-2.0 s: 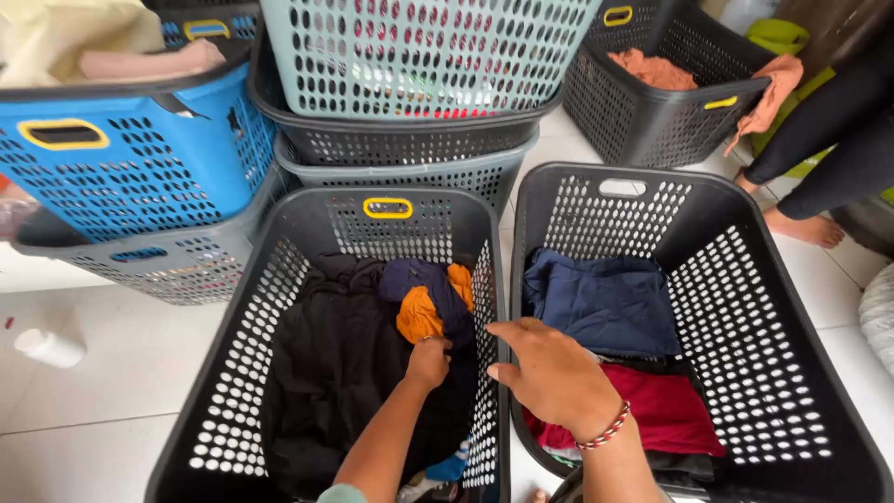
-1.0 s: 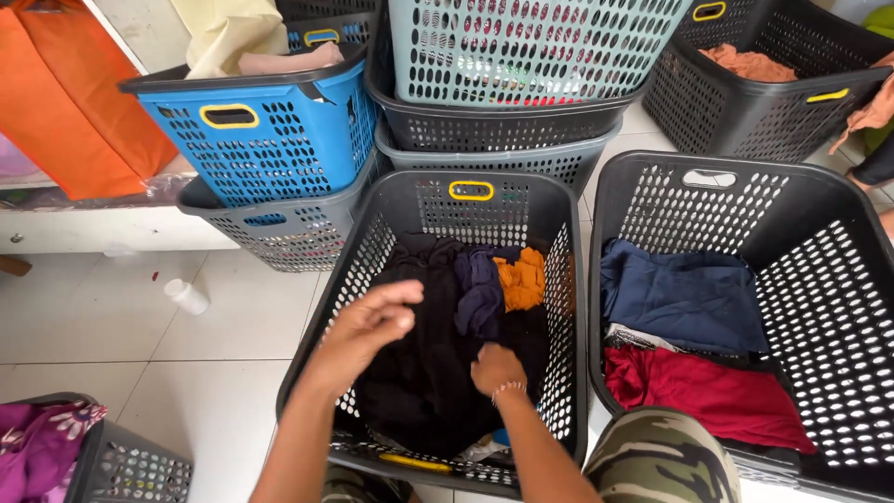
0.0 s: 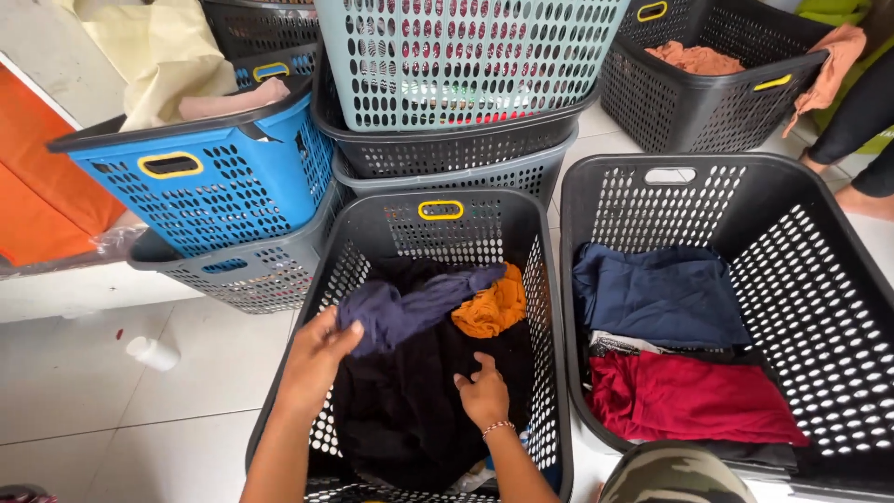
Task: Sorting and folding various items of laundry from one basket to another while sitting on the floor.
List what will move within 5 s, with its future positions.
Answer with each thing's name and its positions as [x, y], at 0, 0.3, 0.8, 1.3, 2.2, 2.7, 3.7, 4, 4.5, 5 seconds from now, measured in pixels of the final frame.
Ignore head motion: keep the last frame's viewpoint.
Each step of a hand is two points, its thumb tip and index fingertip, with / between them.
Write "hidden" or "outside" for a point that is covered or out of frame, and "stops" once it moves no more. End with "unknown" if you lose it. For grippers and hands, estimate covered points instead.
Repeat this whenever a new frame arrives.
dark indigo T-shirt: [408, 307] [428, 369] [421, 362] [411, 356] [397, 369] [415, 358] [432, 373] [429, 377] [442, 400] [457, 391]
left hand: [358, 333]/[365, 312] [376, 448]/[370, 453] [380, 392]/[390, 381] [340, 363]/[342, 353] [291, 355]/[298, 345] [432, 415]/[413, 359] [426, 330]/[417, 327] [435, 334]/[425, 341] [428, 388]/[423, 376] [437, 473]/[406, 448]
right hand: [459, 380]/[479, 359] [433, 423]/[429, 407] [422, 402]/[419, 388] [459, 350]/[457, 347] [492, 368]/[496, 362] [446, 386]/[442, 379] [461, 393]/[463, 393] [464, 349]/[460, 358] [498, 350]/[501, 353] [519, 354]/[524, 342]

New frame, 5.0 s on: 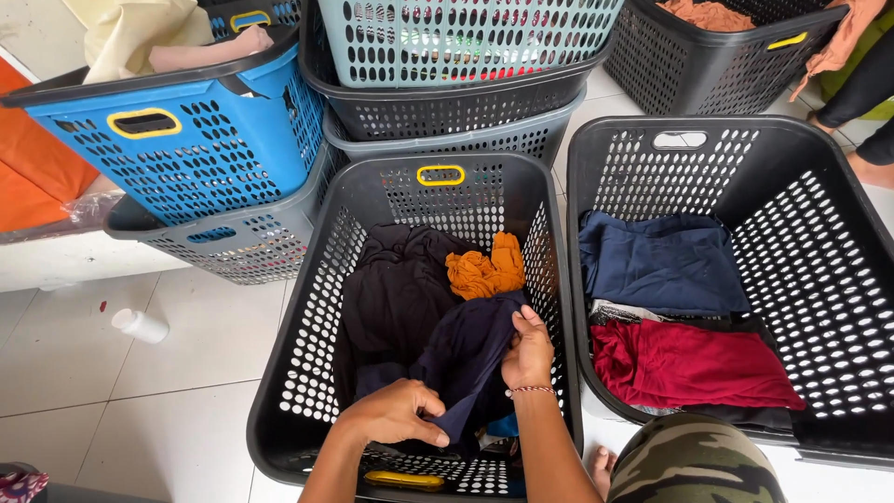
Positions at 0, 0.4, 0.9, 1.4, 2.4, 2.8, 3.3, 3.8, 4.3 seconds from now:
dark indigo T-shirt: [458, 361] [466, 374] [444, 366] [420, 370] [443, 354] [441, 350] [434, 359] [416, 363] [442, 374]
left hand: [441, 443]/[408, 421] [415, 428]/[424, 414] [401, 326]/[404, 329] [382, 320]/[388, 321] [402, 321]/[410, 322] [369, 317]/[383, 319] [354, 320]/[367, 321] [314, 317]/[326, 329] [454, 366]/[447, 357]
right hand: [518, 319]/[522, 307] [503, 317]/[508, 296] [476, 332]/[480, 308] [445, 376]/[453, 347] [495, 301]/[497, 303] [513, 295]/[513, 293] [504, 319]/[517, 294] [469, 325]/[465, 331] [462, 313]/[455, 316]

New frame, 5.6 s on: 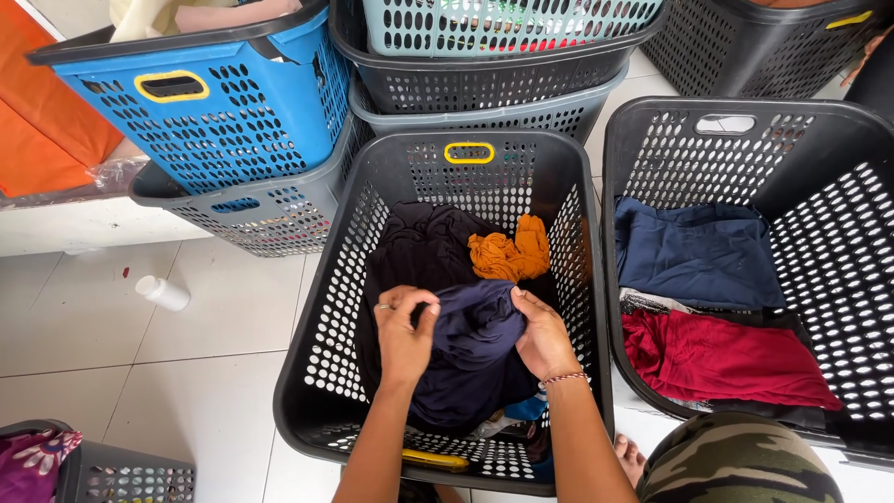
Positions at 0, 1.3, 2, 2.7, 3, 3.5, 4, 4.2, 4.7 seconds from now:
dark indigo T-shirt: [468, 349] [466, 364] [453, 367] [472, 351] [477, 350] [470, 348] [454, 347] [454, 343] [485, 361]
left hand: [439, 307]/[438, 301] [466, 317]/[459, 305] [446, 304]/[443, 303] [447, 322]/[441, 304] [458, 335]/[447, 304] [446, 305]/[453, 312] [401, 297]/[406, 301] [404, 289]/[410, 290] [474, 347]/[473, 341]
right hand: [512, 288]/[506, 295] [481, 314]/[482, 317] [450, 347]/[458, 316] [490, 306]/[514, 272] [495, 302]/[501, 282] [484, 326]/[490, 311] [474, 366]/[488, 322] [471, 347]/[471, 340] [506, 298]/[496, 299]

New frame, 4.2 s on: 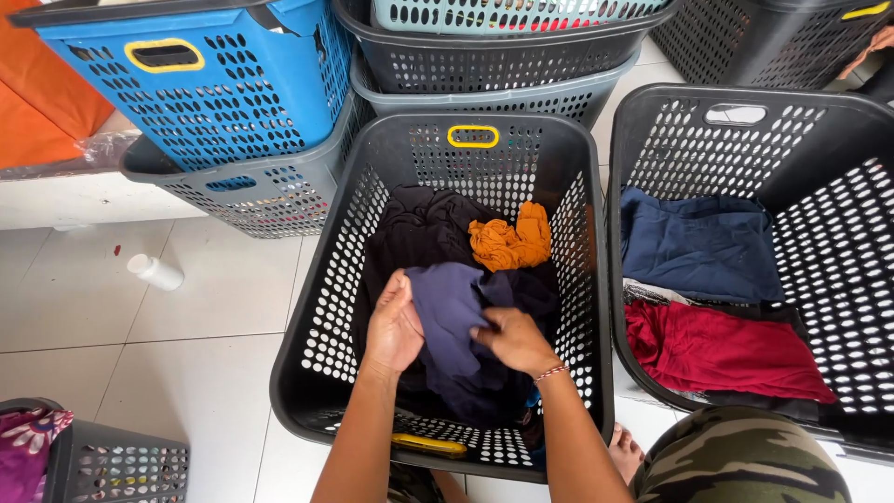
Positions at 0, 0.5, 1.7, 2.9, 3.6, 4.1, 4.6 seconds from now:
dark indigo T-shirt: [458, 333] [488, 351] [479, 353] [453, 334] [469, 341] [470, 313] [468, 282]
left hand: [409, 276]/[415, 277] [478, 337]/[477, 331] [466, 314]/[475, 292] [365, 287]/[366, 276] [449, 312]/[442, 303] [439, 221]/[442, 225] [337, 213]/[340, 207]
right hand: [475, 337]/[474, 330] [512, 289]/[502, 289] [489, 309]/[494, 305] [500, 321]/[505, 305] [506, 345]/[506, 338] [475, 386]/[512, 358] [548, 287]/[558, 273]

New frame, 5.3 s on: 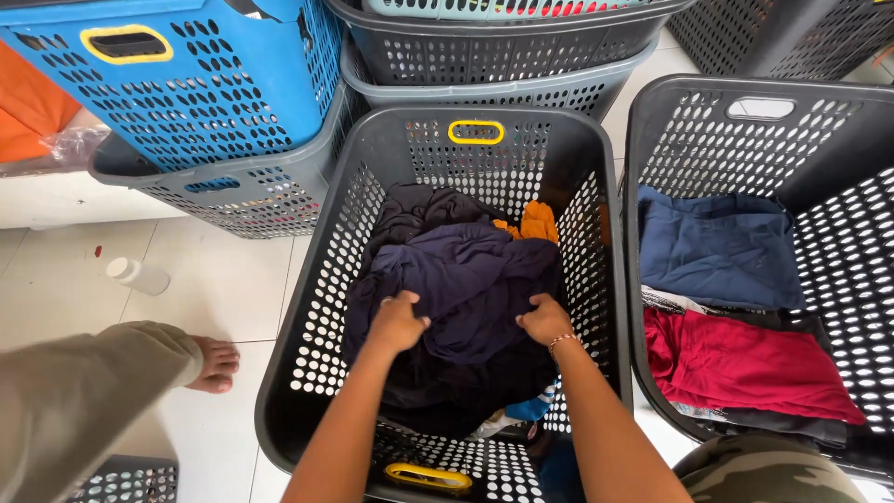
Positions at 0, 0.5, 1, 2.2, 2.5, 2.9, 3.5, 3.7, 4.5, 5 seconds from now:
dark indigo T-shirt: [461, 288] [458, 288] [432, 330] [464, 307] [438, 317] [431, 304] [454, 302] [458, 304] [448, 311] [434, 308]
left hand: [423, 317]/[412, 300] [383, 279]/[386, 275] [345, 356]/[349, 330] [449, 321]/[447, 309] [396, 304]/[398, 297] [351, 301]/[351, 295] [416, 311]/[417, 305] [432, 322]/[434, 316] [347, 341]/[355, 331] [316, 300]/[317, 294]
right hand: [520, 320]/[533, 303] [517, 308]/[537, 294] [512, 320]/[515, 311] [489, 306]/[482, 263] [469, 355]/[492, 292] [497, 267]/[509, 231] [474, 312]/[476, 324] [468, 305]/[467, 294] [521, 290]/[525, 256] [520, 297]/[526, 295]

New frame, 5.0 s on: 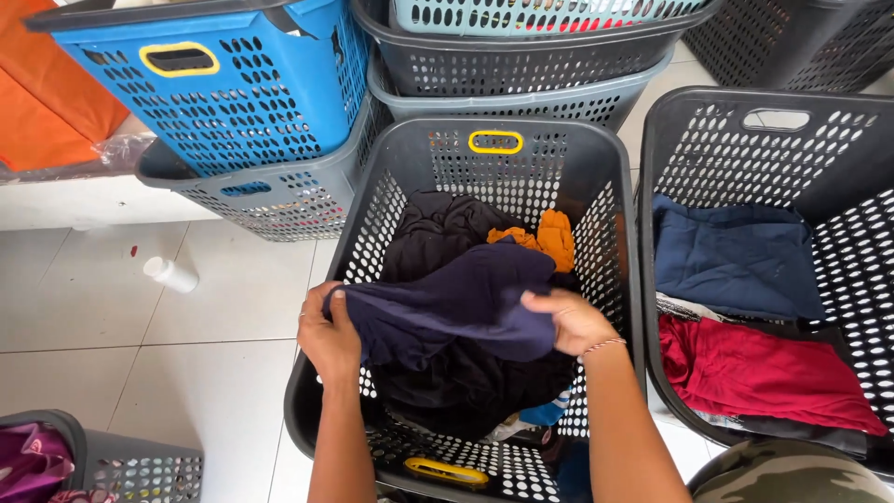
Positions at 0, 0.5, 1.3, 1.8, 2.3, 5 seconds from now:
dark indigo T-shirt: [450, 305] [517, 286] [486, 300] [490, 300] [489, 306] [691, 432]
left hand: [339, 294]/[341, 288] [398, 339]/[395, 315] [393, 329]/[385, 326] [412, 330]/[399, 327] [412, 319]/[402, 318] outside
right hand: [532, 297]/[537, 296] [622, 225]/[619, 214] [567, 299]/[566, 268] [572, 300]/[580, 237] [602, 326]/[585, 297] outside

